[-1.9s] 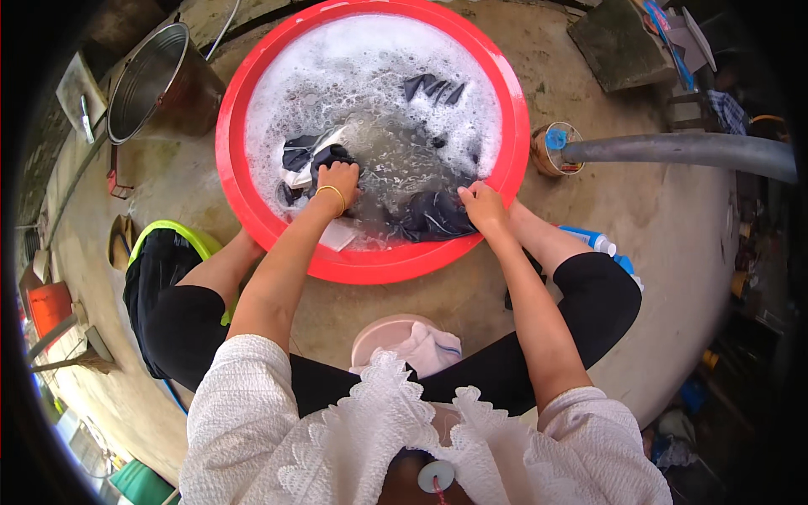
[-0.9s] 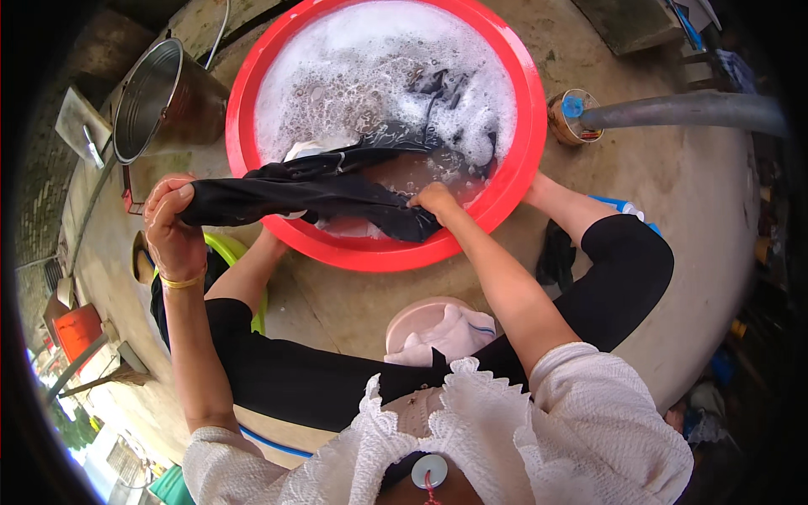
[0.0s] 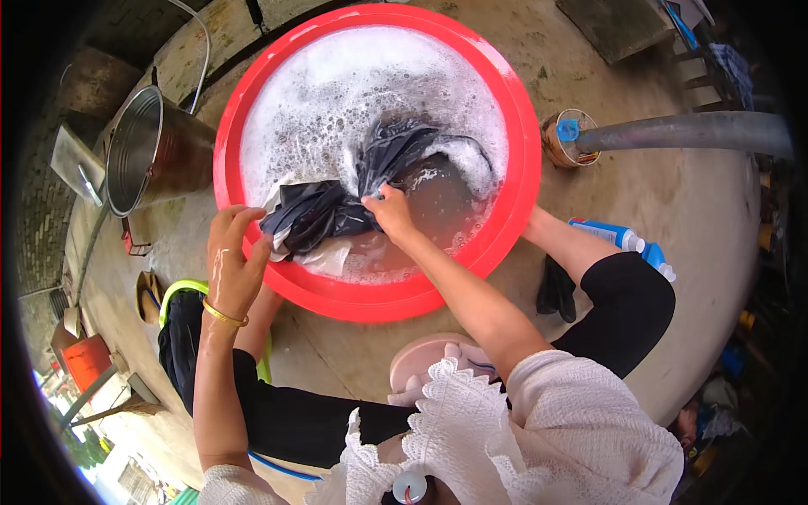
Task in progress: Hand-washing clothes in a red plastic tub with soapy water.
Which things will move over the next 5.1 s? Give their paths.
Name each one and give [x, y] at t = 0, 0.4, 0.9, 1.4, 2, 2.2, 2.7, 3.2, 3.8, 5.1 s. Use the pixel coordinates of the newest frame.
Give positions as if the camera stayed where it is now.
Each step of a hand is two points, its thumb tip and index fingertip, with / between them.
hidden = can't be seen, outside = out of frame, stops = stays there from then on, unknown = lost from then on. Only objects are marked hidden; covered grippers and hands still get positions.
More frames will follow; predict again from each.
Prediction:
dark trousers with white lining: [351, 199] [342, 229] [352, 218] [382, 254] [358, 292] [356, 298] [374, 295] [379, 292] [375, 260] [333, 249]
left hand: [264, 241]/[260, 214] [394, 168]/[387, 158] [344, 144]/[356, 136] [334, 254]/[367, 235] [322, 273]/[319, 262] [325, 287]/[321, 271] [339, 297]/[342, 284] [339, 296]/[349, 278] [396, 265]/[407, 273] [206, 257]/[214, 251]
right hand: [365, 200]/[372, 197] [369, 267]/[376, 254] [410, 233]/[410, 231] [455, 214]/[462, 206] [435, 319]/[442, 319] [441, 326]/[442, 319] [472, 288]/[467, 273] [470, 295]/[461, 275] [389, 247]/[404, 259] [440, 210]/[453, 207]

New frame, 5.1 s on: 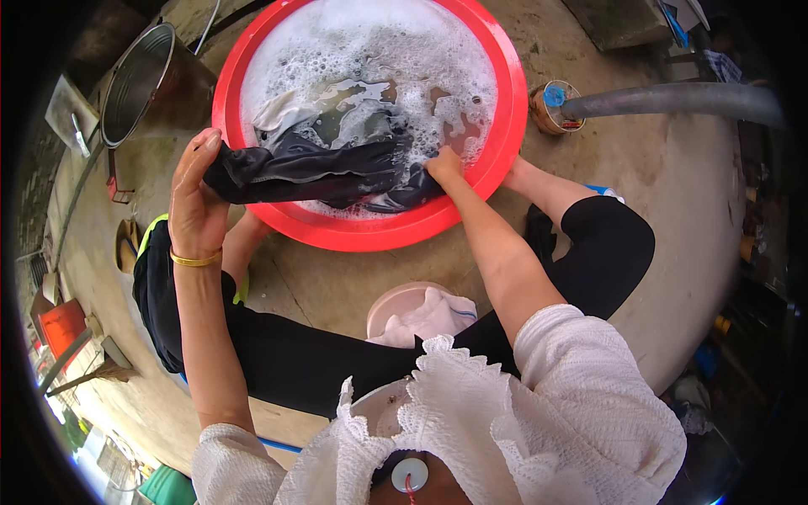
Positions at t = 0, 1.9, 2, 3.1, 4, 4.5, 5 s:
dark trousers with white lining: [326, 170] outside [267, 57] [595, 286] [602, 175] [411, 166] [416, 193]
left hand: [208, 138]/[217, 135] [179, 169]/[181, 149] [180, 175]/[182, 155] [360, 127]/[406, 117] [390, 174]/[394, 174] [381, 195]/[421, 195] [382, 199]/[415, 178]

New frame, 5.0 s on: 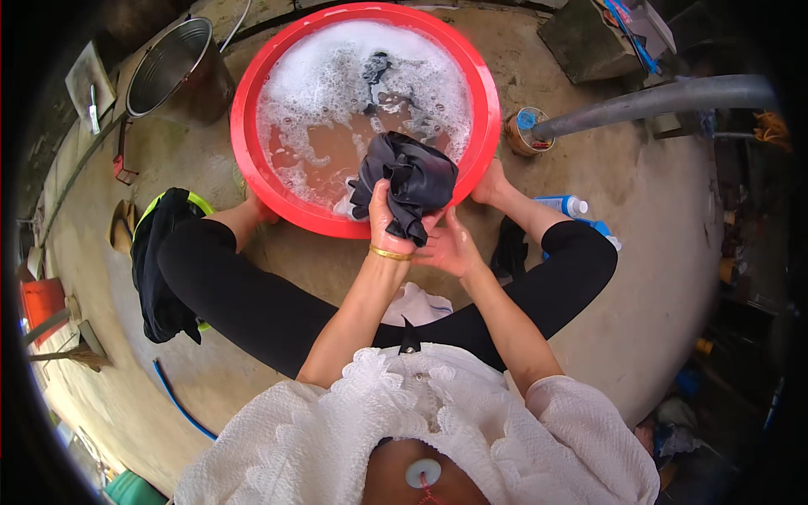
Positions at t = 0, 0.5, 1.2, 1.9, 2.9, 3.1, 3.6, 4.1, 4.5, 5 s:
dark trousers with white lining: [407, 181] [425, 168] [392, 158] [365, 154] [396, 176] [394, 182] [390, 169] [411, 182] [429, 199] [395, 189]
left hand: [380, 177]/[407, 167] [384, 220]/[400, 214] [389, 233]/[381, 221] [363, 147]/[387, 153] [368, 164]/[391, 157] [378, 171]/[393, 166] [371, 172]/[381, 154] [359, 158]/[406, 144] [441, 223]/[437, 200] [411, 208]/[386, 185]
right hand: [444, 211]/[415, 219] [448, 129]/[418, 134] [416, 122]/[413, 116] [370, 170]/[375, 129] [395, 101]/[391, 94] [376, 125]/[378, 114] [384, 96]/[368, 81] [458, 90]/[446, 85] [396, 147]/[407, 131] [382, 143]/[391, 133]

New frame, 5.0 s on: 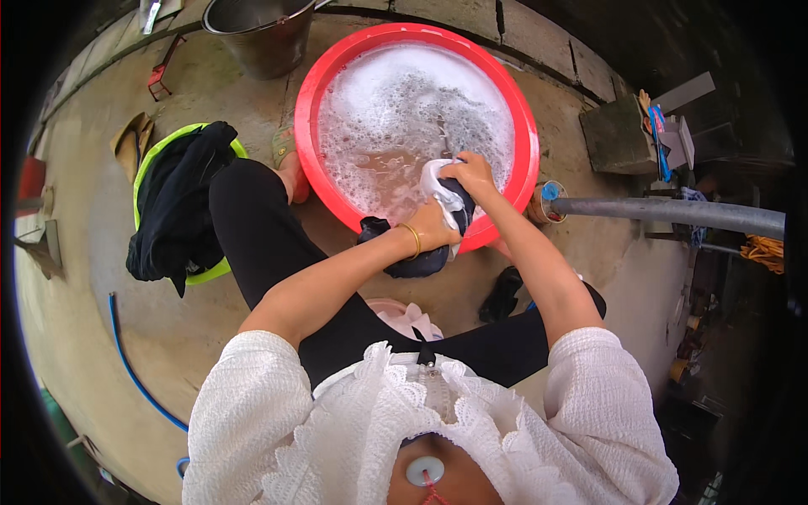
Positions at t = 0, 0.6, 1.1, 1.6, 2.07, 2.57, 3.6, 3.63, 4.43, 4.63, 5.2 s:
dark trousers with white lining: [439, 215] [432, 157] [368, 110] [162, 86] [153, 203] [154, 172] stops
black sock: [460, 166] [460, 166] [460, 166] [460, 166] [460, 166] [460, 166] [438, 156] [436, 157] [421, 145] [410, 154] [422, 190]
left hand: [462, 237]/[439, 209] [422, 123]/[436, 129] [361, 76]/[372, 76] [141, 68]/[158, 66] [156, 200]/[130, 208] [156, 224]/[140, 203] [132, 180]/[130, 164] [150, 145]/[149, 127] [391, 142]/[395, 157] [386, 149]/[383, 167] [408, 166]/[417, 170]
right hand: [449, 170]/[456, 164] [506, 213]/[489, 214] [491, 240]/[483, 238] [478, 235]/[472, 235] [456, 228]/[450, 226] [461, 210]/[458, 211] [462, 148]/[466, 134] [467, 148]/[471, 138] [406, 159]/[411, 155] [418, 165]/[422, 160] [421, 168]/[422, 179]

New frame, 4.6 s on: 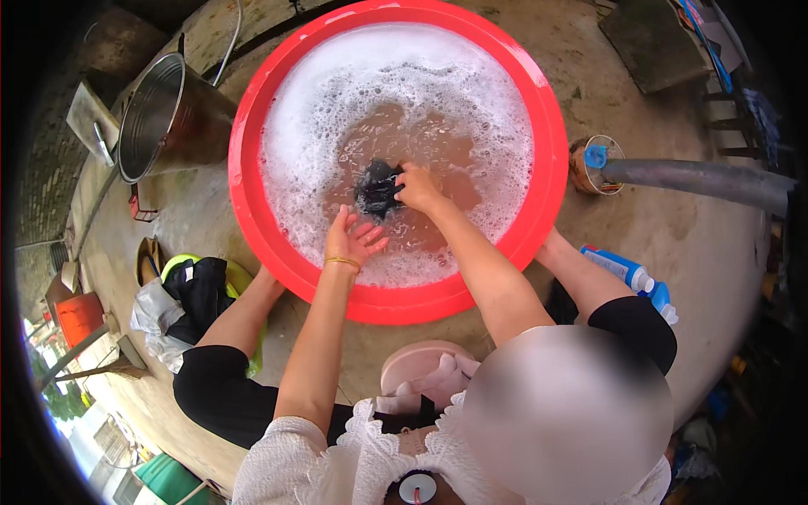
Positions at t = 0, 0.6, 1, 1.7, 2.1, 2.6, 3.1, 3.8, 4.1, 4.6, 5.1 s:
black sock: [380, 188] [400, 243] [391, 233] [400, 230] [366, 245] [392, 239] [400, 254] [364, 273] [353, 318] [335, 336] [284, 333]
left hand: [343, 204]/[358, 215] [374, 217]/[387, 216] [359, 216]/[383, 223] [350, 226]/[366, 233] [352, 228]/[372, 222] [367, 223]/[384, 232] [372, 228]/[388, 231] [354, 246]/[370, 244] [321, 303]/[363, 291] [340, 323]/[358, 306] [294, 307]/[309, 303]
right hand: [399, 193]/[402, 183] [392, 210]/[403, 218] [386, 229]/[390, 222] [433, 203]/[448, 189] [351, 251]/[361, 240] [407, 231]/[415, 215] [407, 217]/[415, 214] [382, 235]/[377, 212] [454, 182]/[458, 171] [439, 256]/[442, 239] [416, 315]/[415, 313]

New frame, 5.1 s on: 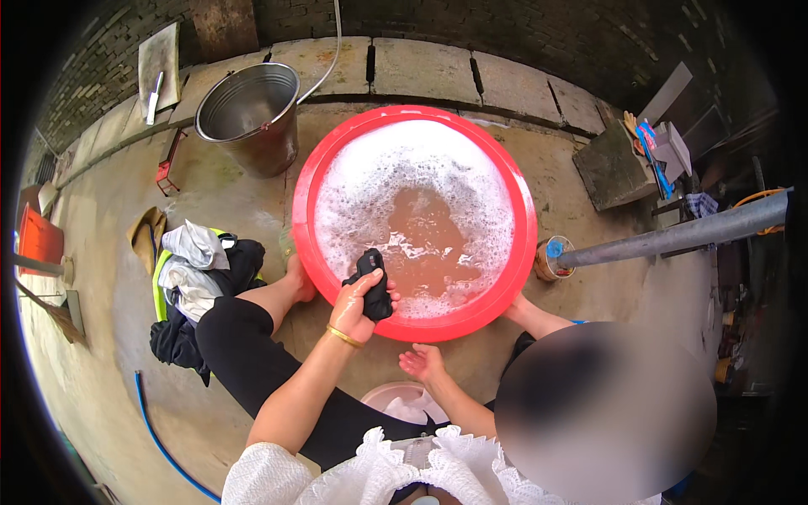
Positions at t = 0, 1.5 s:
red plastic tub: [414, 222] [434, 162]
black sock: [372, 283] [339, 263]
left hand: [378, 272]/[383, 277] [336, 248]/[347, 253]
right hand: [413, 345]/[410, 347] [492, 165]/[481, 167]

